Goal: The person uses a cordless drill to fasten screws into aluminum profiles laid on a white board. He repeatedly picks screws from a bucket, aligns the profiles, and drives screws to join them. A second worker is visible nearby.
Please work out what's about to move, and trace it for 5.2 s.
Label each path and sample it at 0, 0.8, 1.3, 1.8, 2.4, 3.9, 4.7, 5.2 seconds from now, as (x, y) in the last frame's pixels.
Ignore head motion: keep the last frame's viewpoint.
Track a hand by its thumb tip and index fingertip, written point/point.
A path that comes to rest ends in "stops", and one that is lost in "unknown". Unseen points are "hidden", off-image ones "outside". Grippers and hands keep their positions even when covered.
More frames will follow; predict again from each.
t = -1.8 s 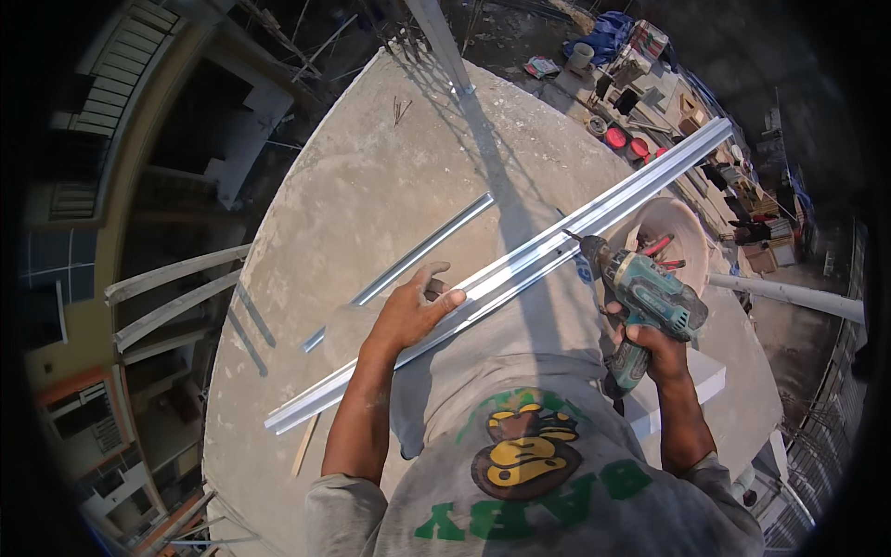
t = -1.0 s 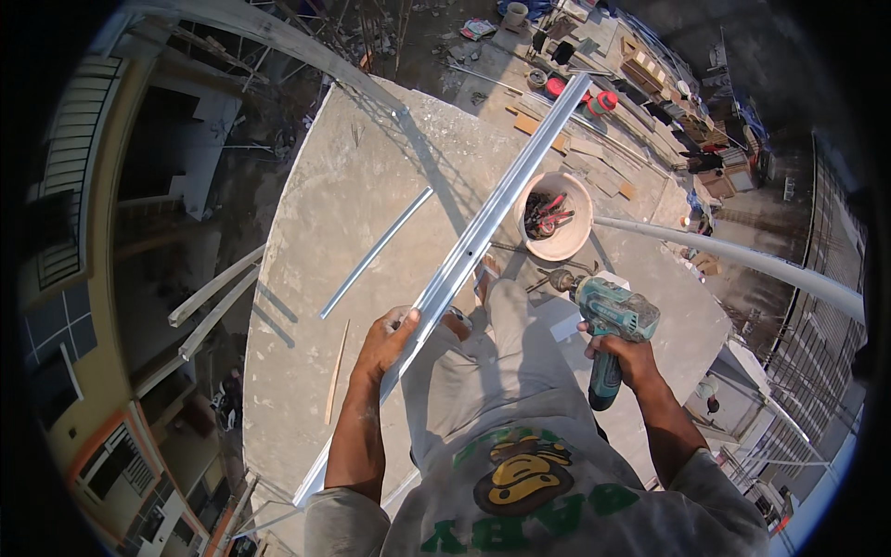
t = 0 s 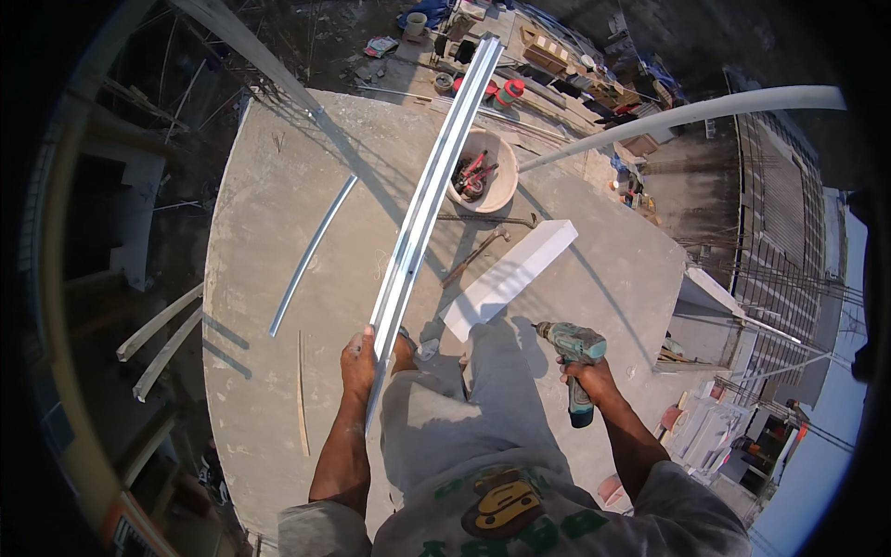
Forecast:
teal cordless drill: (576, 345) (621, 285) (541, 267) (535, 260) (536, 261) (577, 243) (572, 246) (549, 282)
long joined aluminum profiles: (409, 251) (447, 309) (453, 318) (457, 319) (449, 311) stops
small dark screw: hidden hidden (487, 258) (487, 258) (487, 258) hidden (517, 290) (505, 322)
left hand: (366, 329)/(375, 344) (468, 375)/(476, 372) (477, 349)/(486, 342) (473, 344)/(474, 344) (483, 322)/(471, 327) (482, 262)/(480, 265) (510, 286)/(509, 284) (499, 329)/(501, 324)
right hand: (566, 369)/(563, 348) (623, 304)/(612, 292) (550, 279)/(537, 276) (547, 271)/(539, 269) (549, 271)/(546, 272) (584, 257)/(578, 251) (580, 264)/(574, 258) (560, 300)/(553, 294)

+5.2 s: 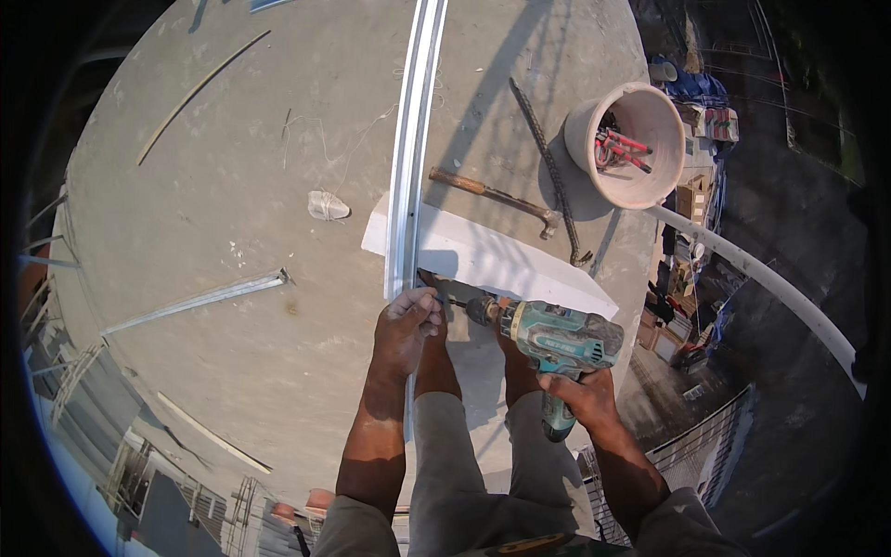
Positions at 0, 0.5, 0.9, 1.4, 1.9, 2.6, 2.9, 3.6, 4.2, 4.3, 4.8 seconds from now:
teal cordless drill: (562, 340) (562, 330) (570, 320) (557, 340) (494, 343) (502, 324) (513, 330) (514, 335) (495, 330) (492, 332) (483, 327)
small dark screw: (440, 298) (439, 299) (449, 295) (446, 308) (435, 289) (420, 264) (417, 268) hidden hidden hidden hidden
left hand: (424, 296)/(433, 293) (429, 292)/(437, 304) (436, 284)/(439, 298) (438, 296)/(439, 309) (420, 297)/(431, 298) (428, 268)/(448, 276) (390, 292)/(367, 289) (386, 251)/(399, 271) (379, 247)/(397, 264) stops
right hand: (544, 379)/(544, 357) (544, 377)/(543, 349) (557, 366)/(552, 339) (554, 379)/(554, 342) (486, 380)/(492, 346) (484, 356)/(480, 323) (496, 362)/(491, 328) (499, 365)/(496, 336) (479, 358)/(484, 319) (477, 364)/(484, 317) (470, 355)/(471, 315)

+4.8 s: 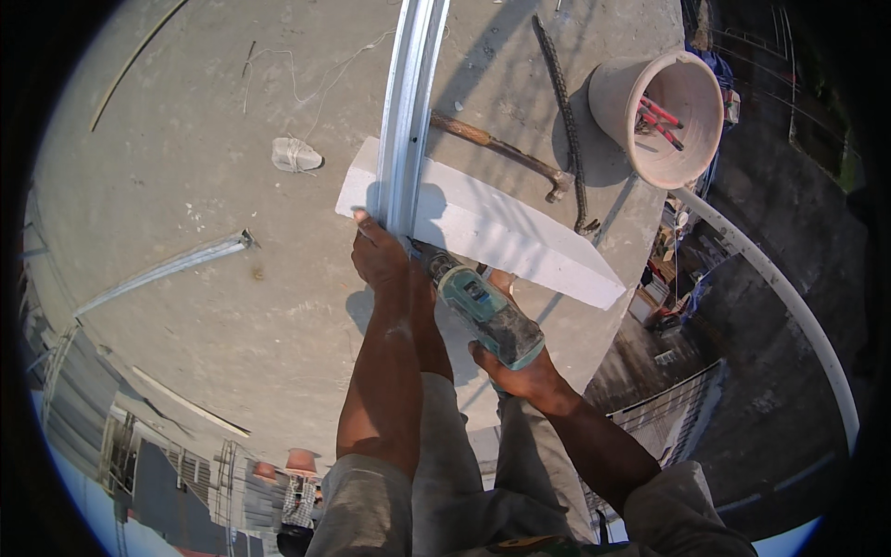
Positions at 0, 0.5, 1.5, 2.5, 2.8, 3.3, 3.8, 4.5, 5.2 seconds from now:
teal cordless drill: (487, 316) (468, 330) (514, 324) (563, 344) (559, 334) (556, 331) (564, 343) (563, 348) (563, 339)
long joined aluminum profiles: (402, 139) (406, 139) (409, 150) (385, 182) stops
left hand: (359, 209)/(377, 224) (363, 212)/(375, 219) (364, 208)/(378, 219) (441, 268)/(444, 270) (443, 229)/(426, 226) (433, 197)/(413, 197) (446, 241)/(440, 234) (433, 274)/(447, 268) (430, 260)/(444, 255)
right hand: (470, 349)/(474, 300) (450, 356)/(464, 296) (491, 354)/(487, 324) (536, 374)/(536, 337) (541, 365)/(536, 324) (532, 365)/(527, 324) (537, 374)/(537, 335) (542, 388)/(536, 340) (537, 376)/(532, 323)

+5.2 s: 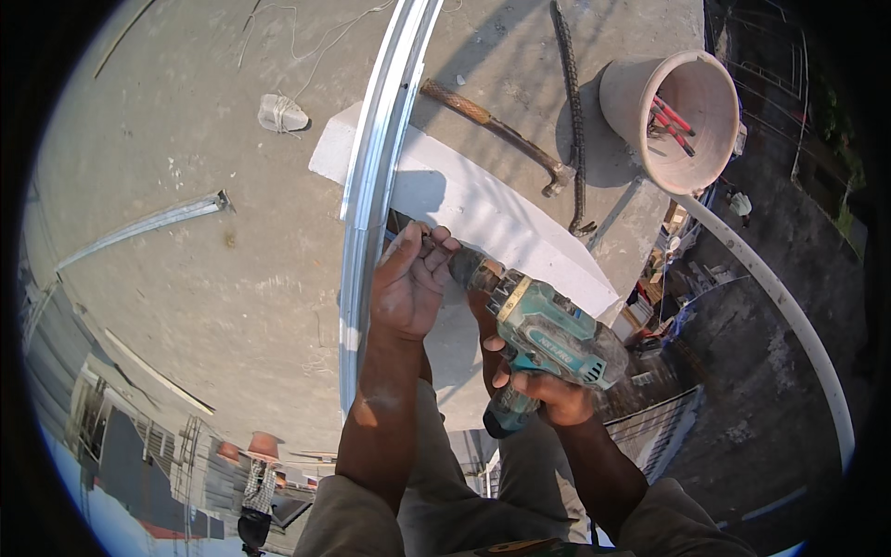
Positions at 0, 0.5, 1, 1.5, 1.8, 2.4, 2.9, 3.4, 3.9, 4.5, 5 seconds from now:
teal cordless drill: (550, 338) (513, 333) (491, 306) (484, 302) (464, 299) (426, 302) (423, 295) (419, 300) (415, 293) stops
long joined aluminum profiles: (379, 142) (379, 142) (379, 142) (397, 143) (402, 135) (424, 93) stops
small dark screw: (427, 235) (424, 221) (395, 200) (390, 196) hidden hidden hidden hidden hidden hidden hidden
left hand: (405, 231)/(422, 228) (415, 219)/(433, 216) (389, 208)/(405, 198) (385, 206)/(404, 197) (383, 200)/(403, 194) (379, 198)/(401, 191) (379, 229)/(386, 218) (392, 245)/(417, 242) (392, 237)/(410, 247) stops
right hand: (516, 379)/(516, 317) (499, 362)/(503, 299) (481, 332)/(486, 258) (475, 330)/(473, 252) (456, 328)/(455, 248) (417, 346)/(428, 255) (445, 325)/(428, 254) (443, 310)/(429, 268) (430, 309)/(418, 270) (423, 299)/(415, 270) (428, 303)/(415, 263)

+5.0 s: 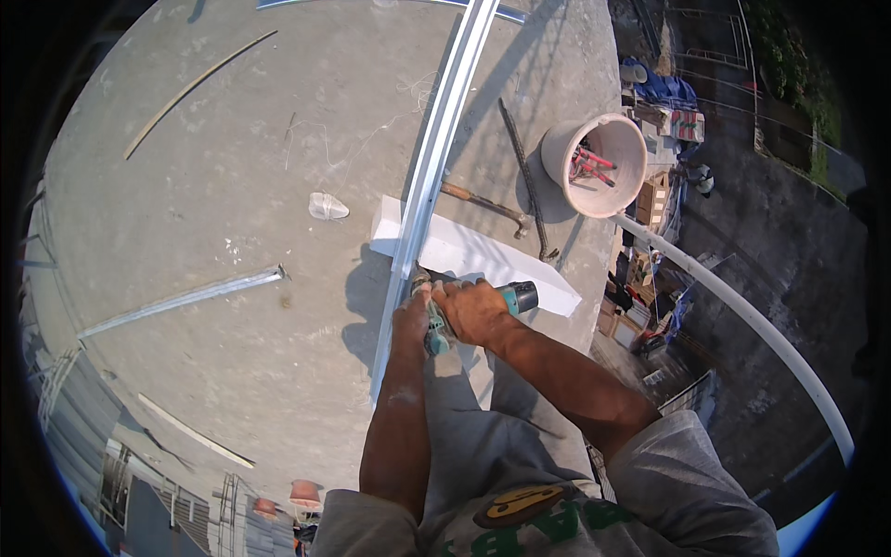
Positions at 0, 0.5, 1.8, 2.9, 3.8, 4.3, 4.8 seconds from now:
teal cordless drill: (444, 316) (444, 316) (443, 308) (482, 295) (484, 293) (491, 288) (491, 288)
long joined aluminum profiles: (426, 188) (426, 188) (417, 202) (403, 209) (377, 223) (397, 179) (413, 166)
left hand: (425, 285)/(434, 290) (425, 285)/(433, 290) (390, 259)/(381, 271) (380, 246)/(388, 261) (370, 267)/(380, 275) (383, 261)/(383, 279) (388, 270)/(382, 287)
right hand: (455, 316)/(444, 297) (454, 314)/(443, 295) (456, 307)/(443, 285) (494, 297)/(475, 275) (502, 300)/(489, 267) (578, 210)/(582, 200) (585, 147)/(585, 141)

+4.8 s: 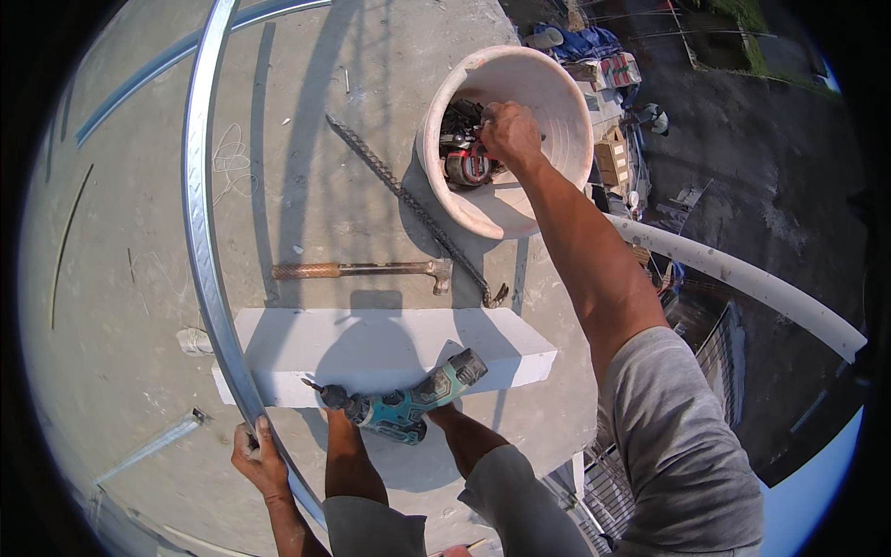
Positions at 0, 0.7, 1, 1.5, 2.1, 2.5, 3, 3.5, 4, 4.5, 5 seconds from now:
long joined aluminum profiles: (209, 285) (198, 325) (206, 329) (208, 336) (183, 302) (190, 299) (170, 289) (178, 305) (258, 316) (263, 327) (287, 317)
left hand: (259, 419)/(265, 437) (260, 425)/(269, 434) (232, 413)/(245, 419) (213, 405)/(238, 408) (212, 401)/(233, 410) (214, 400)/(233, 408) (213, 404)/(227, 406) (215, 404)/(231, 409) (270, 391)/(265, 396) (272, 391)/(271, 400) (317, 396)/(296, 387)
right hand: (487, 126)/(485, 117) (477, 114)/(487, 115) (485, 109)/(492, 116) (494, 119)/(495, 120) (512, 113)/(507, 112) (515, 117)/(511, 116) (470, 112)/(477, 107) (465, 115)/(471, 116) (457, 265)/(459, 262) (271, 360)/(255, 354) (273, 370)/(305, 373)

